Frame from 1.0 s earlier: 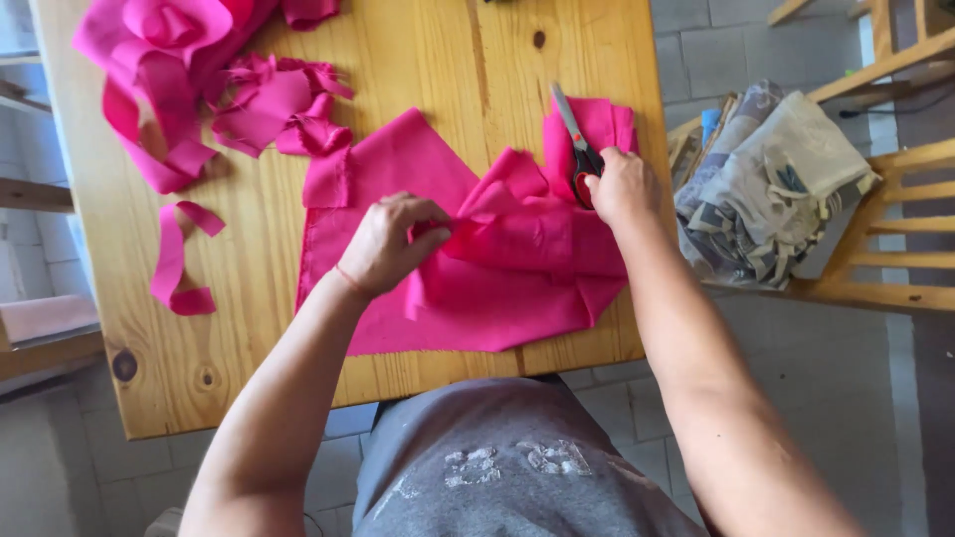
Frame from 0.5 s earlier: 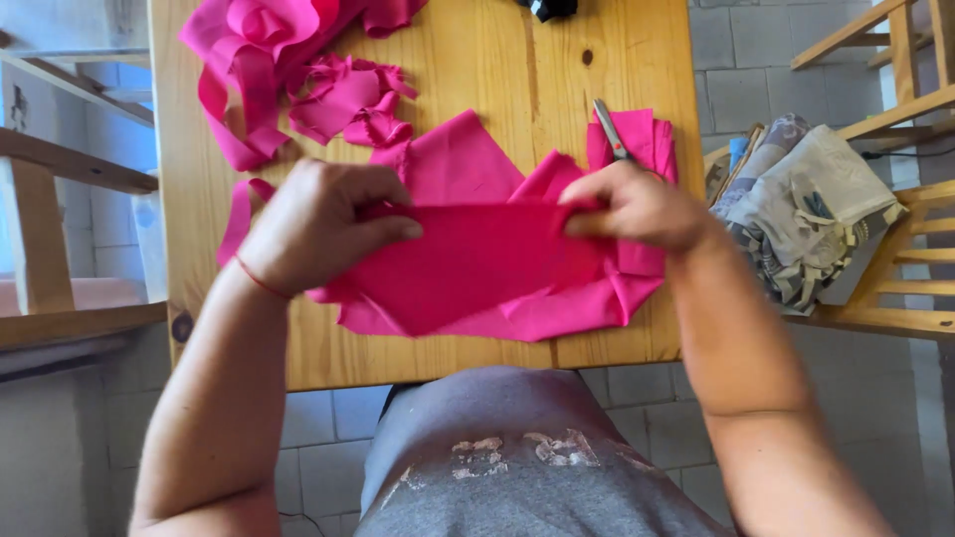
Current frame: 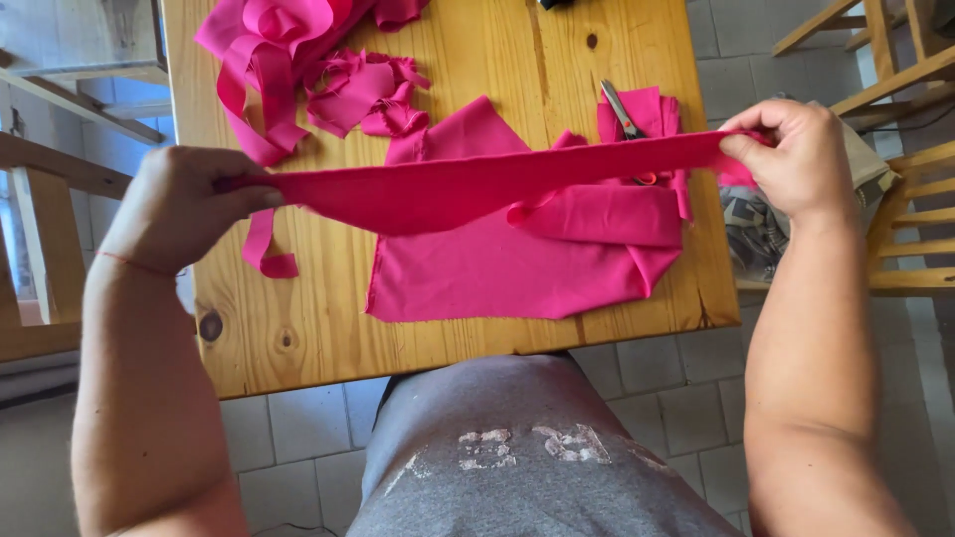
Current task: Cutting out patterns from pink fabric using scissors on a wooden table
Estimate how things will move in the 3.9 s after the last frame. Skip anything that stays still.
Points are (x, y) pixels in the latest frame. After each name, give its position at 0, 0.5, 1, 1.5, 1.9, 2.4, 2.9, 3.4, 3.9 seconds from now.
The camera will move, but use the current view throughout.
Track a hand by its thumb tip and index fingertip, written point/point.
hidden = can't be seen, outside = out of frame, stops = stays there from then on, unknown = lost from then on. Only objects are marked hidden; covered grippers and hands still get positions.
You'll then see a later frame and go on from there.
long tapered pink fabric piece: (477, 182) (483, 209) (570, 240) (579, 205) (531, 225) (485, 263) (482, 250) (593, 249) (715, 63)
left hand: (278, 197)/(269, 199) (280, 178)/(280, 182) (549, 190)/(556, 190) (496, 257)/(502, 242) (418, 235)/(424, 229) (416, 275)/(411, 269) (476, 257)/(477, 233) (561, 258)/(559, 256) (581, 196)/(576, 164)
right hand: (721, 139)/(721, 132) (691, 119)/(698, 118) (546, 224)/(537, 186) (608, 147)/(631, 145) (624, 179)/(636, 181) (556, 203)/(561, 210) (483, 268)/(483, 241) (616, 266)/(610, 228) (738, 65)/(724, 60)

